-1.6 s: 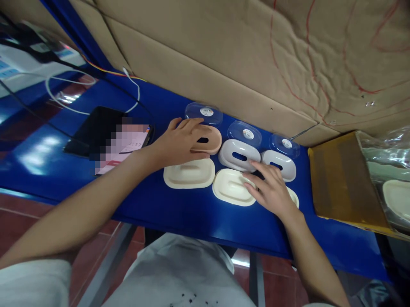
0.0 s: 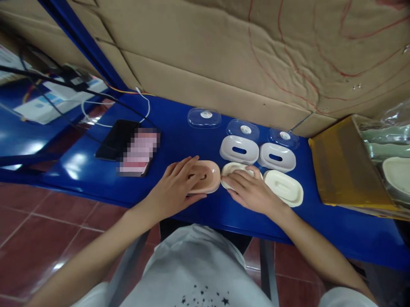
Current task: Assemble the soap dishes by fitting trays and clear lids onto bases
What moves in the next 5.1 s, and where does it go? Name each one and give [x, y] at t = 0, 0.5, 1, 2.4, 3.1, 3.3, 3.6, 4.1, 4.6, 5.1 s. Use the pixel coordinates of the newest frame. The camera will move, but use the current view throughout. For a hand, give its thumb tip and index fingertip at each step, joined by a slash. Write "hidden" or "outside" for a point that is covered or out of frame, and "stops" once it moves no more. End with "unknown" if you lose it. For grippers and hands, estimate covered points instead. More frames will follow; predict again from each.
peach slotted soap tray: [199, 177] [206, 178] [210, 177] [199, 160] [200, 159] [200, 159] [200, 159] [203, 165] [217, 171] [223, 166]
cream soap dish base: hidden hidden [210, 177] [199, 161] [201, 161] [201, 161] [201, 161] hidden hidden hidden
cream soap dish base: [241, 177] [268, 172] stops
clear lid with sticker: [204, 118] [204, 118] [204, 118] [204, 118] [206, 117] [206, 120] [206, 137] [205, 163] [218, 170] [225, 167]
left hand: [201, 191]/[206, 173] [210, 193]/[217, 174] [198, 191]/[204, 184] [193, 167]/[195, 165] [215, 125]/[211, 109] [215, 129]/[212, 112] [212, 148]/[210, 124] [206, 178]/[211, 153] [218, 188]/[226, 159] [223, 185]/[233, 157]
right hand: [231, 188]/[221, 181] [225, 196]/[218, 182] [227, 191]/[221, 185] [230, 188]/[223, 179] [235, 184]/[229, 178] [235, 184]/[229, 178] [236, 183]/[228, 177] [236, 181]/[227, 172] [233, 187]/[227, 166] [234, 186]/[232, 163]

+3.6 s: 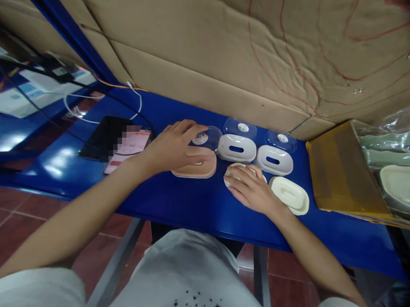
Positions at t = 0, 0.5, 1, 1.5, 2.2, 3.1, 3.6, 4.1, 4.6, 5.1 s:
peach slotted soap tray: [194, 163] [197, 168] [211, 175] [217, 170] stops
clear lid with sticker: [201, 138] [198, 165] [211, 173] [218, 167] stops
left hand: [207, 149]/[206, 125] [200, 180]/[206, 155] [212, 191]/[221, 161] [217, 189]/[228, 160] [211, 188]/[224, 159] [210, 186]/[225, 158] [211, 186]/[227, 163] [210, 186]/[228, 167] [212, 188]/[227, 164] [213, 184]/[225, 163]
right hand: [230, 187]/[223, 180] [231, 185]/[222, 176] [227, 191]/[221, 169] [228, 190]/[227, 166] [229, 190]/[225, 168] [230, 189]/[225, 164] stops

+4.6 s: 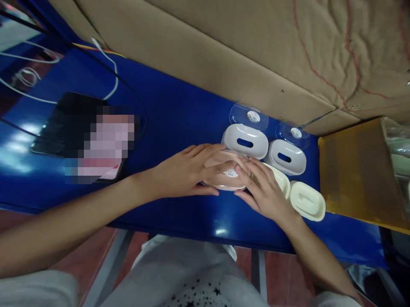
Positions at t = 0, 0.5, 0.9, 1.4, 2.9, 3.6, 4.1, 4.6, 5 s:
peach slotted soap tray: [225, 171] [224, 171] [215, 164] [203, 157] [182, 128] stops
white slotted soap tray: [245, 142] [245, 142] [245, 142] [245, 142] [230, 160] [228, 169] [227, 175] [227, 172] [228, 167]
cream soap dish base: [277, 180] [277, 180] [277, 180] [277, 180] [277, 180] [277, 180] [277, 180] [277, 180] [268, 188]
clear lid with sticker: [226, 170] [225, 170] [217, 163] [204, 155] [183, 125] stops
left hand: [217, 191]/[236, 166] [218, 187]/[234, 164] [206, 177]/[222, 159] [201, 168]/[210, 148] [209, 173]/[227, 176] [217, 190]/[232, 166] [212, 190]/[233, 172] [213, 188]/[228, 164] [214, 184]/[226, 161]
right hand: [235, 192]/[237, 167] [235, 192]/[236, 166] [238, 189]/[239, 163] [242, 184]/[240, 161] [242, 186]/[233, 175] [243, 188]/[232, 184] [239, 195]/[235, 173] [271, 175]/[268, 160] [267, 185]/[264, 167]

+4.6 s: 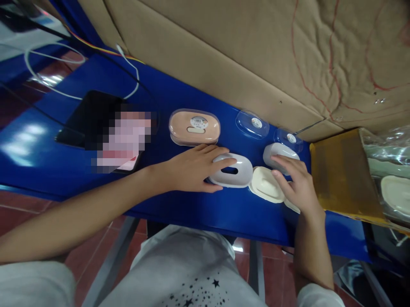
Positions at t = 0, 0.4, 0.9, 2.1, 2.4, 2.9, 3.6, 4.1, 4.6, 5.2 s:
white slotted soap tray: [230, 171] [232, 166] [233, 171] [237, 178] [236, 178] [236, 175] [236, 175] [236, 175] [236, 174] [234, 172]
cream soap dish base: [267, 184] [268, 185] [266, 183] [242, 178] [241, 177] [240, 175] [239, 175] [239, 174] stops
left hand: [219, 184]/[233, 162] [220, 180]/[232, 159] [222, 186]/[235, 163] [223, 192]/[239, 174] [221, 192]/[239, 173] [222, 188]/[240, 169] [222, 190]/[240, 169] [224, 191]/[240, 169] [223, 188]/[237, 169] [222, 186]/[238, 168]
right hand: [271, 173]/[268, 159] [267, 181]/[265, 166] [271, 189]/[267, 170] [244, 202]/[248, 160] [243, 200]/[246, 161] [244, 196]/[248, 160] [244, 197]/[247, 162] [242, 197]/[245, 162] [241, 194]/[244, 162] [242, 190]/[242, 164]

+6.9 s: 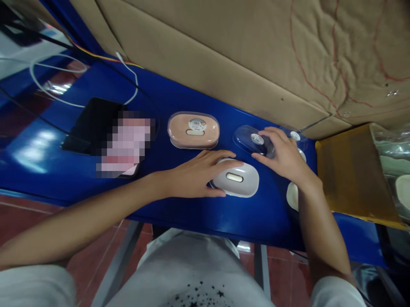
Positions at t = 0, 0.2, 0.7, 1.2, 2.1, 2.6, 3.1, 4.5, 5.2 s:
white slotted soap tray: [235, 177] [234, 173] [236, 171] [234, 171] stops
cream soap dish base: [235, 178] [234, 173] [234, 171] stops
clear lid with sticker: [252, 140] [251, 159] [238, 169] [236, 169] stops
left hand: [222, 192]/[242, 165] [223, 189]/[244, 155] [224, 187]/[240, 160] [223, 187]/[239, 162] [223, 183]/[238, 160] [223, 183]/[240, 158] [222, 183]/[240, 159] [217, 182]/[241, 160] [217, 182]/[238, 160]
right hand: [254, 155]/[257, 134] [258, 173]/[259, 148] [243, 191]/[242, 166] [241, 192]/[239, 165] [239, 189]/[238, 163] stops

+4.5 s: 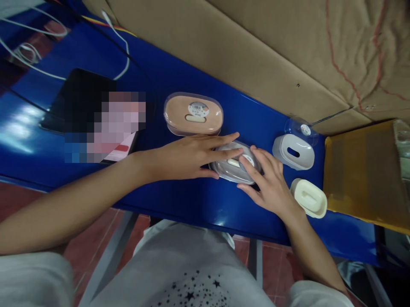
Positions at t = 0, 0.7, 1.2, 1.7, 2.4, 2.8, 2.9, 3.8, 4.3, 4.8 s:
white slotted soap tray: [234, 163] [234, 162] [235, 162] [235, 161] [236, 160] [236, 160] [236, 159] [235, 163] [235, 162] [237, 155]
clear lid with sticker: [236, 161] [236, 161] [237, 161] [237, 159] [238, 158] [238, 159] [237, 158] [237, 161] [236, 160] [239, 153]
left hand: [217, 174]/[245, 152] [217, 175]/[242, 152] [218, 174]/[243, 152] [223, 173]/[244, 148] [224, 173]/[245, 148] [225, 174]/[244, 148] [225, 174]/[244, 148] [226, 177]/[244, 150] [223, 176]/[241, 150] [223, 165]/[238, 142]
right hand: [238, 185]/[241, 157] [238, 185]/[241, 156] [238, 184]/[240, 156] [238, 181]/[240, 154] [238, 180]/[239, 154] [238, 180]/[240, 153] [238, 180]/[240, 153] [239, 184]/[240, 157] [237, 184]/[238, 157] [252, 175]/[258, 147]

